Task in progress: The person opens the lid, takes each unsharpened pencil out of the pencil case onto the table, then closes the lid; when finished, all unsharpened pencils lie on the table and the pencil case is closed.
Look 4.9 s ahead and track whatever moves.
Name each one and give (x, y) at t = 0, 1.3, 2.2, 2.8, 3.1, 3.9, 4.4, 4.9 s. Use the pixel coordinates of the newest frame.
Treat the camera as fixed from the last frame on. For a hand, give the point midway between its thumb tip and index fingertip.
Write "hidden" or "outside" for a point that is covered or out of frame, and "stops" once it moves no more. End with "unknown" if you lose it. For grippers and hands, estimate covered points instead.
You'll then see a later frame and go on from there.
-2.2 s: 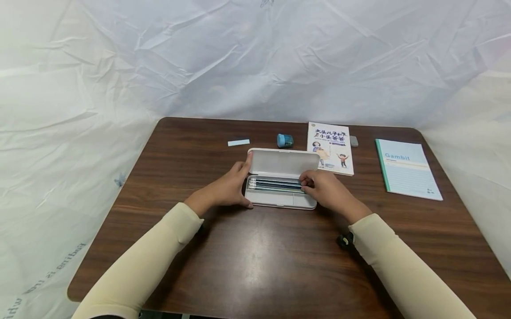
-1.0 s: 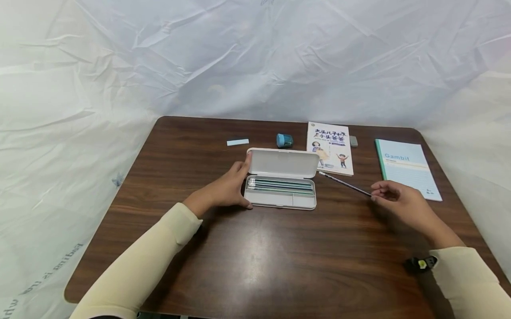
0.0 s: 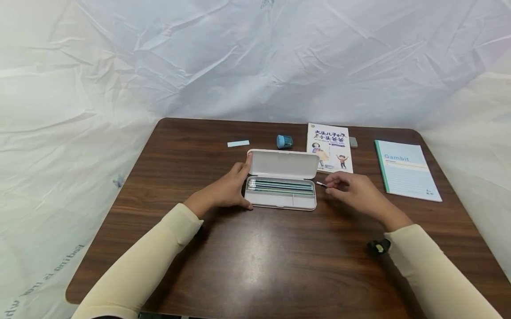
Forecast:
dark blue pencil: hidden hidden (281, 185) (281, 183) (299, 179) (350, 197) stops
right hand: (330, 189) (300, 195) (299, 191) (299, 188) (320, 183) (372, 208) (355, 198) (308, 189)

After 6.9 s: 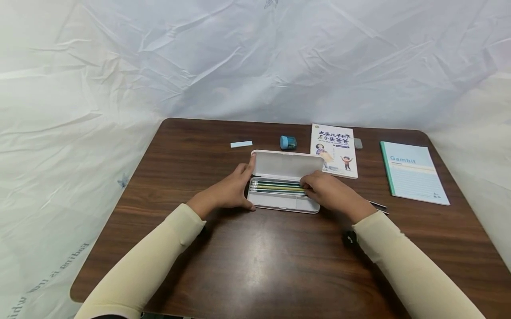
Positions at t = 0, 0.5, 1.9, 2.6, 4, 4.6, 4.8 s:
yellow pencil: (284, 187) (296, 184) (356, 207) stops
green pencil: hidden hidden hidden hidden (314, 179) (363, 186) (355, 190)
right hand: (306, 191) (321, 188) (356, 201) (313, 193) (344, 186) (396, 198) (387, 200)

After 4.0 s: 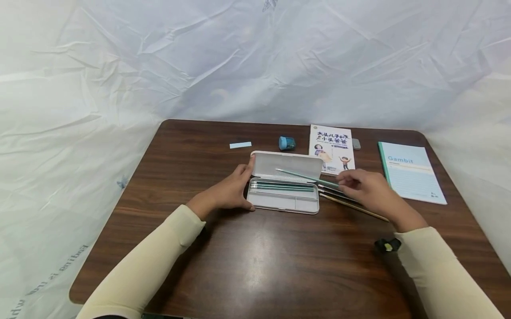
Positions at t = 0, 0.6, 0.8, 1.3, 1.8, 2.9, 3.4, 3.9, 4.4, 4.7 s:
green pencil: (312, 179) (361, 186) (353, 190) stops
green pencil: (283, 188) (283, 188) (283, 188) (283, 188) (283, 188) (286, 185) (343, 179) (350, 194) stops
right hand: (342, 186) (393, 198) (385, 200) (375, 196) (309, 191) (307, 187) (366, 189) (374, 202) (359, 196) (321, 191)

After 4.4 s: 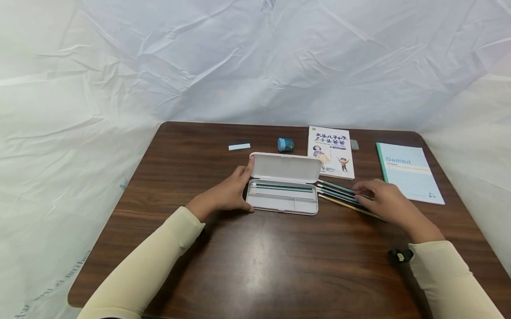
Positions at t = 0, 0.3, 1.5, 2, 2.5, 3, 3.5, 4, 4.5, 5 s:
green pencil: (281, 187) (281, 187) (282, 187) (329, 187) (352, 207) (354, 210) stops
right hand: (358, 197) (320, 192) (303, 192) (354, 195) (378, 218) (380, 220) (317, 192) (299, 190) stops

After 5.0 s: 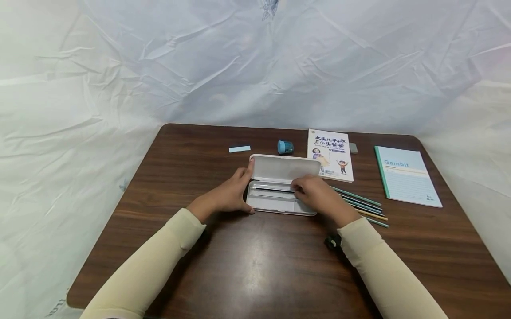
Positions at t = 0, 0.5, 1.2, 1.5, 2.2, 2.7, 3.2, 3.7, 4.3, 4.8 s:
black and white pencil: (282, 190) (340, 191) (351, 201) (352, 202) (355, 205) (355, 205) (355, 205) (355, 205) (355, 205) hidden
black and white pencil: (281, 197) (281, 197) (281, 197) (281, 197) (282, 197) (284, 192) (284, 191) (339, 196) (359, 218) (361, 220)
right hand: (296, 192) (363, 200) (372, 209) (334, 199) (306, 197) (306, 196) (306, 194) (361, 206) (389, 231) (352, 189)

